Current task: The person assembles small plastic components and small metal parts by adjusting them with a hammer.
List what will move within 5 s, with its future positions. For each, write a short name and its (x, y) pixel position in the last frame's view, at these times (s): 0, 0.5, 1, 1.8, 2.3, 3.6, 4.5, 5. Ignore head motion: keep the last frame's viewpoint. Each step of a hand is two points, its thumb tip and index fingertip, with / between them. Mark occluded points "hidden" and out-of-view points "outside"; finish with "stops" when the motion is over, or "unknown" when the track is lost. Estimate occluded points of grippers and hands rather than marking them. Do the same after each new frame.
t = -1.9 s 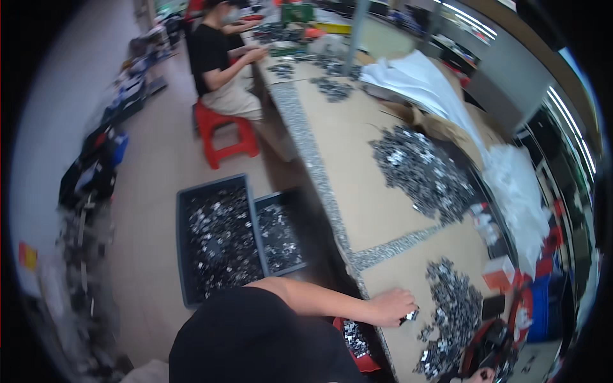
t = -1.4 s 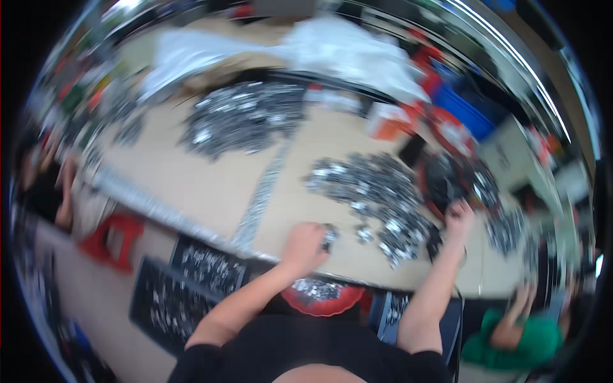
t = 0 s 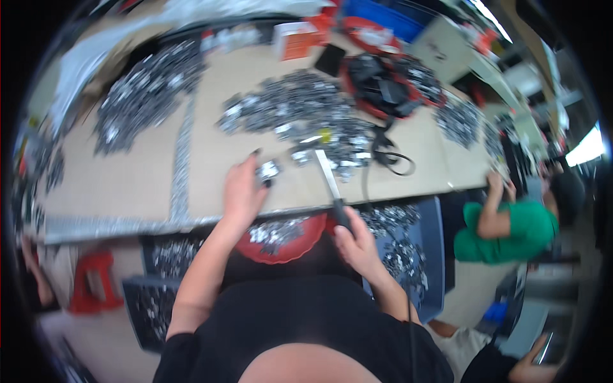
hammer with yellow and black head: (331, 184) (309, 196) (323, 192) (348, 182) (340, 182) (343, 188) (318, 193) (311, 200)
small grey plastic and metal hinge: (301, 156) (301, 156) (301, 155) (301, 153) (301, 153) (294, 226) hidden hidden
left hand: (263, 188)/(256, 159) (268, 190)/(265, 159) (270, 192)/(264, 158) (294, 171)/(292, 153) (297, 171)/(293, 147) (279, 236)/(288, 209) (251, 202)/(254, 164) (269, 194)/(265, 159)
right hand: (338, 231)/(341, 210) (331, 239)/(334, 218) (338, 234)/(342, 215) (353, 229)/(360, 206) (349, 228)/(355, 207) (349, 238)/(354, 219) (335, 238)/(340, 219) (334, 242)/(337, 222)

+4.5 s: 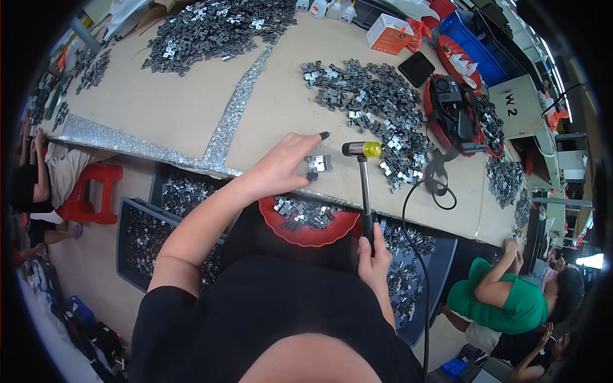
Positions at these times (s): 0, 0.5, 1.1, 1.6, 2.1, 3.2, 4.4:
hammer with yellow and black head: (366, 191) (357, 195) (360, 199) (390, 198) (380, 194) (361, 203) (380, 202)
bunch of small grey hinges: (324, 79) (324, 79) (324, 79) (324, 81) (333, 122) (339, 122) (339, 122)
left hand: (299, 172)/(320, 136) (320, 172)/(332, 136) (318, 178)/(332, 142) (291, 77)/(300, 58) (305, 118)/(327, 112) (325, 180)/(335, 147) (322, 149)/(324, 128)
right hand: (364, 241)/(375, 225) (361, 244)/(371, 227) (363, 248)/(375, 231) (380, 244)/(393, 226) (373, 241)/(382, 224) (364, 252)/(374, 237) (374, 249)/(386, 231)

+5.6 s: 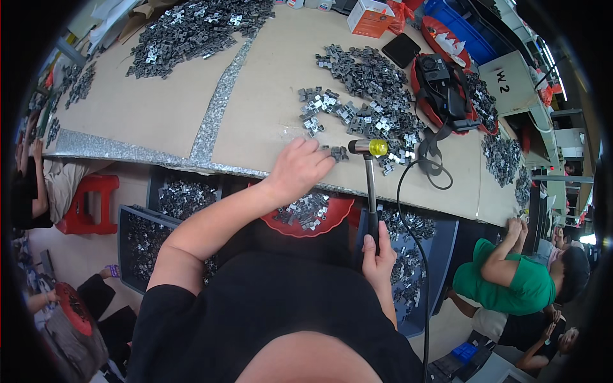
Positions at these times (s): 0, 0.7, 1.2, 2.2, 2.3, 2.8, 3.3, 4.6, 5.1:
hammer with yellow and black head: (372, 190) (361, 191) (359, 192) (378, 190) (376, 188) (371, 188) (353, 189) (375, 186) (362, 186)
small grey plastic and metal hinge: (313, 125) (313, 125) (313, 125) (316, 128) (317, 123) (324, 147) (324, 155) hidden hidden
small grey plastic and metal hinge: hidden hidden hidden hidden hidden hidden hidden (322, 106) (301, 140)
left hand: (321, 166)/(330, 159) (319, 168)/(327, 151) (324, 170)/(328, 147) (309, 155)/(315, 138) (303, 138)/(308, 118) (310, 151)/(318, 139) (315, 168)/(323, 140) (317, 117)/(315, 100) (291, 153)/(292, 131)

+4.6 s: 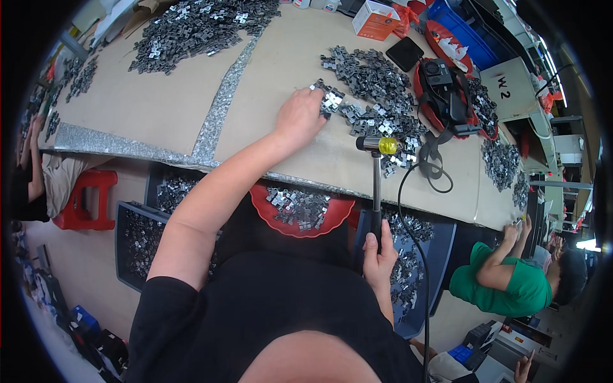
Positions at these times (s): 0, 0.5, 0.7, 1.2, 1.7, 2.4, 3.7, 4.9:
hammer with yellow and black head: (376, 188) (363, 187) (363, 187) (356, 188) (364, 189) (355, 190) (362, 187) (357, 190)
small grey plastic and metal hinge: (326, 107) (304, 140) (297, 139) (327, 152) (329, 154) (326, 154) hidden hidden
small grey plastic and metal hinge: hidden hidden hidden hidden hidden hidden (312, 122) (326, 154)
left hand: (321, 118)/(318, 101) (294, 153)/(296, 131) (284, 153)/(285, 127) (317, 162)/(328, 135) (313, 166)/(322, 139) (315, 165)/(323, 136) (304, 133)/(313, 116) (316, 167)/(325, 131)
right hand: (371, 237)/(383, 219) (362, 236)/(371, 220) stops

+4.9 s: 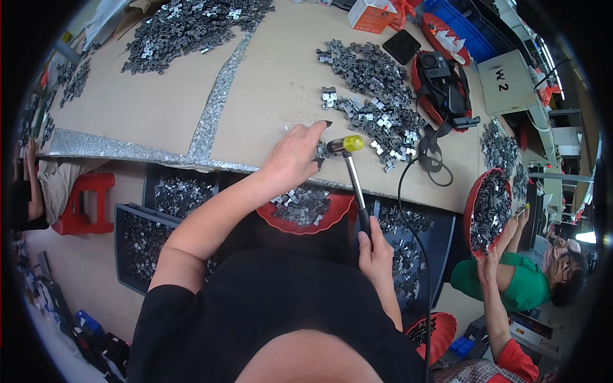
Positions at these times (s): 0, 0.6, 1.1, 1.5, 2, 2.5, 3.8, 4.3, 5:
hammer with yellow and black head: (356, 186) (374, 181) (345, 177) (362, 174) (376, 183) (370, 183) (347, 181) (351, 183) (379, 183)
small grey plastic and metal hinge: (329, 98) (328, 98) (315, 139) (316, 138) (313, 174) hidden hidden hidden hidden
small grey plastic and metal hinge: hidden hidden hidden hidden hidden (345, 116) (318, 149) (320, 150) hidden
small grey plastic and metal hinge: hidden hidden hidden hidden hidden hidden (333, 110) (333, 110) (345, 115)
left hand: (314, 163)/(323, 126) (317, 107)/(323, 91) (289, 141)/(305, 120) (301, 154)/(308, 119) (292, 178)/(306, 145) (330, 119)/(349, 109) (307, 166)/(318, 129) (310, 164)/(319, 127) (331, 117)/(345, 106)
right hand: (363, 236)/(372, 218) (368, 232)/(380, 213) (354, 227)/(363, 208) (363, 228)/(375, 209) (369, 234)/(384, 213) (364, 231)/(374, 215) (357, 231)/(368, 214) (361, 233)/(368, 215) (372, 232)/(383, 215)

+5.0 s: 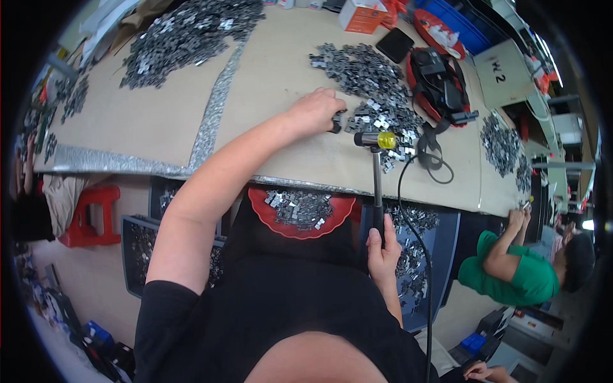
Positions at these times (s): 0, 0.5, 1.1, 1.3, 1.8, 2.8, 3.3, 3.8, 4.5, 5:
hammer with yellow and black head: (377, 182) (368, 182) (382, 184) (385, 179) (389, 177) (374, 182) (356, 181) (336, 168) (284, 142) (279, 149)
small grey plastic and metal hinge: (338, 118) (295, 104) (283, 113) (293, 122) (294, 118) (290, 118) (307, 137) (329, 142) stops
heap of loose grey and silver hinges: hidden (381, 299) (381, 299) (381, 299) (381, 299) (381, 299) (381, 299) (381, 299) (394, 248) (391, 242)
left hand: (325, 120)/(338, 108) (279, 111)/(295, 95) (268, 114)/(279, 93) (274, 128)/(287, 109) (272, 126)/(286, 101) (270, 127)/(279, 102) (282, 156)/(294, 132) (348, 175)/(354, 178) (300, 137)/(304, 137) (290, 139)/(297, 136)
right hand: (374, 231)/(385, 213) (360, 230)/(371, 209) (371, 232)/(387, 209) (373, 231)/(389, 206) (374, 229)/(391, 205) (363, 233)/(375, 209) (354, 234)/(365, 213) (341, 234)/(362, 209) (383, 245)/(386, 252) (414, 296)/(412, 306)

